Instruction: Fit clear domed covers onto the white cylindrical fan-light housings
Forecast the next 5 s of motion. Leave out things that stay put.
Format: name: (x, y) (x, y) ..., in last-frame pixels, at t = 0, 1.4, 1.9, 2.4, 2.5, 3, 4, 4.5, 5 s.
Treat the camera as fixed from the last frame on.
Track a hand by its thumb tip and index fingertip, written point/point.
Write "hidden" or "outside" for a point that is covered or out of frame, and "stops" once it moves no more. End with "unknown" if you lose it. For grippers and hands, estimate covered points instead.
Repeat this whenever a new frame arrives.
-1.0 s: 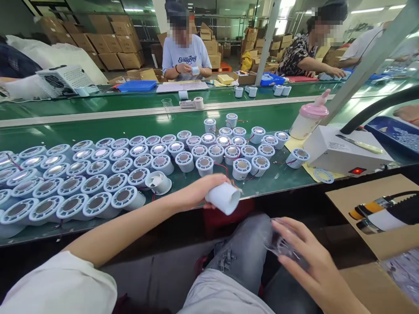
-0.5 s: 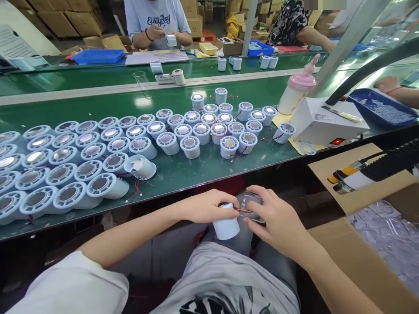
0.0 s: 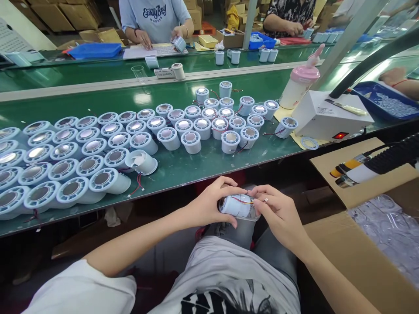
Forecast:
white cylindrical fan-light housing: (236, 206) (110, 152) (90, 151) (73, 151) stops
white cylindrical fan-light housing: (191, 141) (191, 141) (191, 141) (191, 141) (191, 141) (207, 175) (257, 227) (261, 220) (268, 217)
clear domed cover: (249, 208) hidden hidden (269, 200) (263, 201) (244, 200) (269, 231) (276, 225) (283, 220)
left hand: (240, 230)/(247, 195) (121, 158)/(110, 151) (85, 134)/(37, 113) (158, 136)/(148, 137) (193, 144)/(176, 144) (203, 164)/(209, 166) (259, 252)/(266, 210) (262, 246)/(267, 198) (266, 247)/(277, 199)

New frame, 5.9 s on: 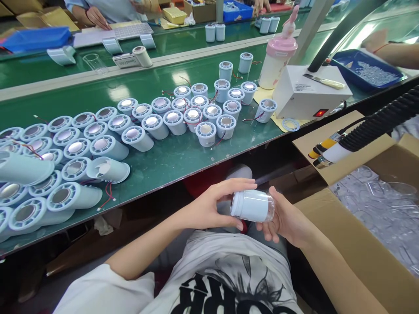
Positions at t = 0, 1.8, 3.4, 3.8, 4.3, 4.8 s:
white cylindrical fan-light housing: (250, 206) (260, 210) (189, 64) stops
white cylindrical fan-light housing: (206, 133) (206, 133) (188, 153) (143, 164) (221, 201) (236, 197)
clear domed cover: (264, 208) (269, 214) (191, 71) stops
clear domed cover: hidden hidden (290, 206) (245, 204) (245, 192) (248, 199)
left hand: (244, 234)/(259, 190) (247, 224)/(254, 193) (196, 156)/(185, 150) (124, 155)/(138, 152) (231, 200)/(233, 194) (239, 220)/(244, 181)
right hand: (264, 185)/(253, 214) (267, 225)/(260, 195) (305, 207)/(282, 196) (245, 215)/(233, 195) (241, 201)/(236, 198) (253, 189)/(260, 203)

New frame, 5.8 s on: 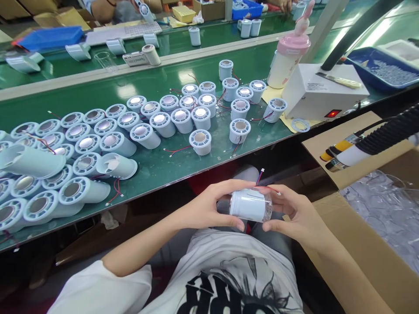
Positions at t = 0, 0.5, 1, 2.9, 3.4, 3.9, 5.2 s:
white cylindrical fan-light housing: (248, 205) (249, 207) (250, 208) hidden (190, 52) stops
white cylindrical fan-light housing: (200, 141) (200, 141) (200, 141) (200, 141) (200, 141) (203, 165) (249, 195)
clear domed cover: (263, 207) (264, 210) (265, 211) hidden (191, 60) stops
clear domed cover: hidden hidden hidden hidden hidden (321, 207) (262, 199)
right hand: (261, 223)/(259, 192) (267, 214)/(261, 195) (269, 190)/(258, 208) (347, 197)/(349, 200) unknown

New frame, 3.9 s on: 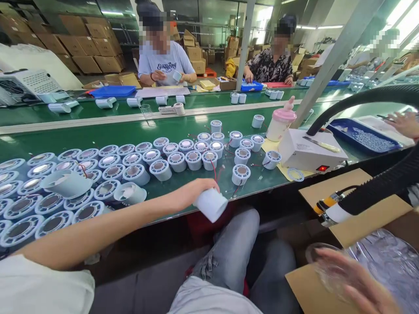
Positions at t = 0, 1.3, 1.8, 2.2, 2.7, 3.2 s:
white cylindrical fan-light housing: (211, 203) (250, 240) (252, 248) (252, 250) (252, 251) (251, 244)
clear domed cover: (329, 269) (260, 242) (262, 250) (262, 253) (264, 255) (261, 247)
left hand: (217, 182)/(218, 198) (251, 268)/(260, 224) (251, 282)/(263, 232) (249, 285)/(263, 234) (245, 287)/(265, 237) (251, 270)/(259, 228)
right hand: (338, 279)/(320, 254) (263, 263)/(261, 242) (268, 263)/(264, 239) (271, 248)/(265, 238) (268, 231)/(261, 252) (270, 247)/(266, 233)

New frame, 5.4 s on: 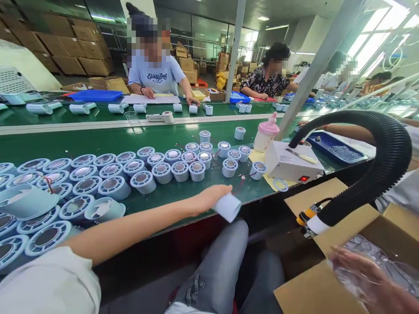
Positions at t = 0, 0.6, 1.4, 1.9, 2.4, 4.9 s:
white cylindrical fan-light housing: (228, 207) (245, 257) (251, 265) (250, 272) (248, 275) (198, 136)
clear domed cover: (350, 272) (259, 268) (263, 272) (263, 277) (261, 280) (198, 140)
left hand: (235, 193)/(234, 205) (250, 282)/(252, 244) (250, 291)/(259, 242) (247, 308)/(261, 250) (244, 313)/(261, 254) (207, 136)/(203, 134)
right hand: (357, 278)/(325, 259) (255, 267)/(258, 278) (263, 289)/(261, 260) (265, 288)/(261, 258) (266, 261)/(261, 265) unknown

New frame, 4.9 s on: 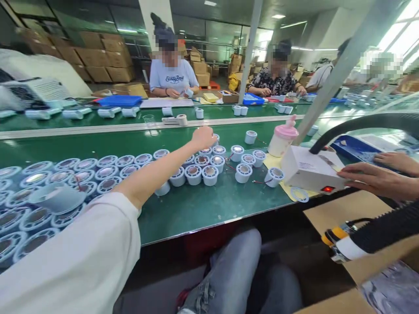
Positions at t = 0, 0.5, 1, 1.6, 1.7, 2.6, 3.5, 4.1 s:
white cylindrical fan-light housing: (213, 140) (242, 157) stops
white cylindrical fan-light housing: (210, 174) (217, 195) (227, 223) (240, 259) (242, 260) (256, 274) (266, 284) (266, 293)
clear domed cover: (213, 144) (242, 160) stops
clear domed cover: hidden hidden (327, 295) (284, 279) (275, 293) (273, 283) (282, 293) (283, 303)
left hand: (221, 139)/(217, 136) (218, 185)/(215, 175) (230, 218)/(228, 216) (252, 243)/(252, 252) unknown

